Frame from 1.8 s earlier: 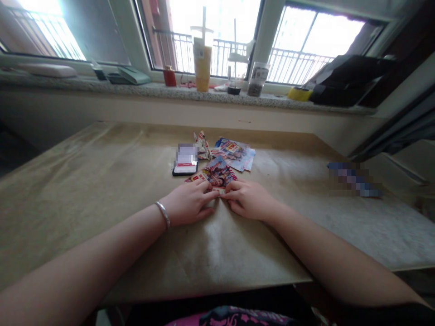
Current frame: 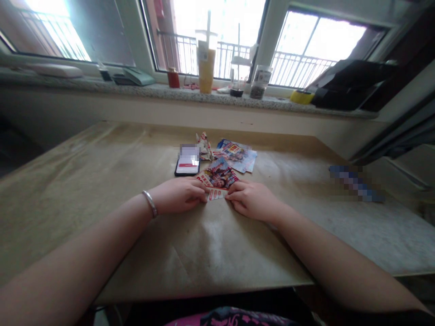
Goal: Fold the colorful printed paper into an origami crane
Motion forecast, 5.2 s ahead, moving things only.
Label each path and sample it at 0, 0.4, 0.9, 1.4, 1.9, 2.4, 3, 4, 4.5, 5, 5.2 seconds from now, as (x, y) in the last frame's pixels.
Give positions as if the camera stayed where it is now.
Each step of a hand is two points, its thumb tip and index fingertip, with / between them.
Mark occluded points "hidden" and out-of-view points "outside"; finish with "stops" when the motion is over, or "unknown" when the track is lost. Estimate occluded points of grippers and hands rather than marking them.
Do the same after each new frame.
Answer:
folded colorful printed paper: (220, 179) (219, 179) (219, 179) (220, 179) (220, 180) (220, 180) (220, 181) (222, 181) (223, 182) (227, 190) (229, 194)
left hand: (199, 200)/(207, 205) (190, 198)/(200, 207) (205, 199)/(216, 198) (208, 203)/(214, 203) (200, 196)/(206, 206) (192, 196)/(203, 205) (189, 196)/(199, 206) (209, 199)/(218, 194) (210, 197)/(217, 194) (209, 198)/(215, 201) (210, 198)/(215, 201)
right hand: (234, 202)/(226, 202) (234, 202)/(226, 202) (228, 201)/(219, 199) (229, 201)/(220, 199) (237, 196)/(234, 200) (248, 194)/(244, 199) (255, 191)/(252, 198) (238, 183)/(233, 185) (238, 185)/(235, 182) (238, 186)/(235, 172) (238, 184)/(234, 170)

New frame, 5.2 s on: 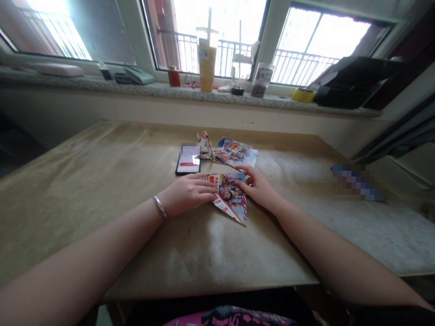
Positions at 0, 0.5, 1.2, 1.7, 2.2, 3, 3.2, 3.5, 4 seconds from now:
folded colorful printed paper: (230, 193) (224, 196) (227, 173) (228, 175) (228, 177) (234, 189) (233, 186) stops
left hand: (211, 198)/(216, 200) (204, 188)/(213, 190) (207, 195)/(214, 185) (208, 197)/(217, 187) (207, 197)/(216, 185) (211, 200)/(219, 193) (215, 197)/(216, 193) (211, 191)/(210, 192) (211, 194)/(217, 194)
right hand: (239, 183)/(235, 169) (242, 185)/(236, 186) (236, 190)/(232, 177) (235, 195)/(229, 190) (234, 192)/(231, 194) (236, 187)/(239, 191) (234, 191)/(234, 192) (233, 203)/(228, 189) (233, 198)/(230, 201)

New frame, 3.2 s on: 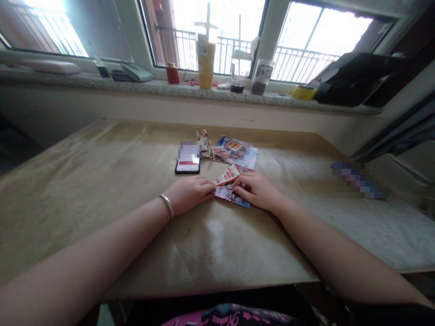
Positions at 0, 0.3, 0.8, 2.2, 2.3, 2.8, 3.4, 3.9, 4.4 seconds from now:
left hand: (215, 196)/(216, 192) (211, 190)/(210, 191) (211, 192)/(218, 192) (214, 200)/(224, 196) stops
right hand: (234, 189)/(234, 191) (234, 201)/(229, 187) (234, 197)/(231, 200) (239, 185)/(244, 189) (240, 186)/(245, 189) (242, 184)/(246, 187) (230, 188)/(237, 188) (229, 189)/(233, 191) (229, 188)/(233, 190)

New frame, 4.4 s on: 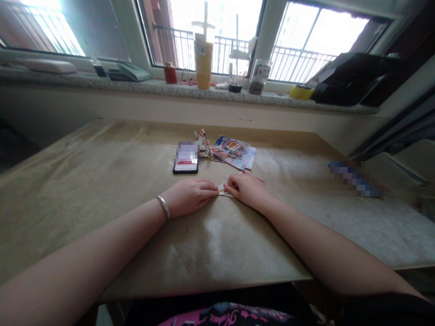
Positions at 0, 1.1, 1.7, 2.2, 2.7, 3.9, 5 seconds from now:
left hand: (212, 197)/(220, 196) (208, 197)/(214, 198) (208, 193)/(208, 195) (206, 187)/(207, 189) (204, 193)/(206, 196) (208, 196)/(212, 196) (209, 195)/(214, 195)

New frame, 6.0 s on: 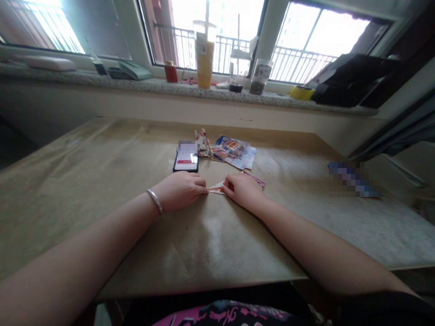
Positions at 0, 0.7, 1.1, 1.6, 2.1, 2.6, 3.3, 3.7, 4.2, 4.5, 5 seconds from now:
folded colorful printed paper: (226, 187) (225, 186) (225, 186) (225, 187) (226, 182) (226, 182) (227, 178) stops
left hand: (200, 192)/(206, 195) (202, 192)/(210, 192) (205, 195)/(214, 195) (199, 193)/(207, 195) (208, 197)/(214, 197) (209, 198)/(216, 200) (209, 199)/(214, 199) (209, 199)/(215, 199) (210, 200)/(215, 202) (208, 200)/(213, 201) (207, 201)/(212, 204)
right hand: (223, 187)/(228, 190) (223, 187)/(228, 190) (223, 187)/(227, 190) (223, 187)/(227, 190) (215, 192)/(220, 190) (216, 192)/(222, 189) (220, 196)/(217, 195) (222, 195)/(219, 196) (221, 197)/(217, 198) (223, 197)/(218, 199) (229, 196)/(226, 199)

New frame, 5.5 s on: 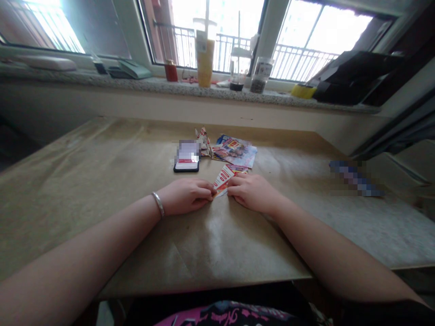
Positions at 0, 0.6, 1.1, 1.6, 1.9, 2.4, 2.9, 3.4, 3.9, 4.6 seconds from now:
right hand: (232, 194)/(231, 196) (230, 189)/(227, 192) (238, 185)/(234, 189) (240, 184)/(235, 187) (243, 183)/(237, 188) (247, 180)/(240, 183) (249, 179)/(244, 182) (241, 180)/(237, 180) (228, 186)/(223, 181) (228, 191)/(223, 192)

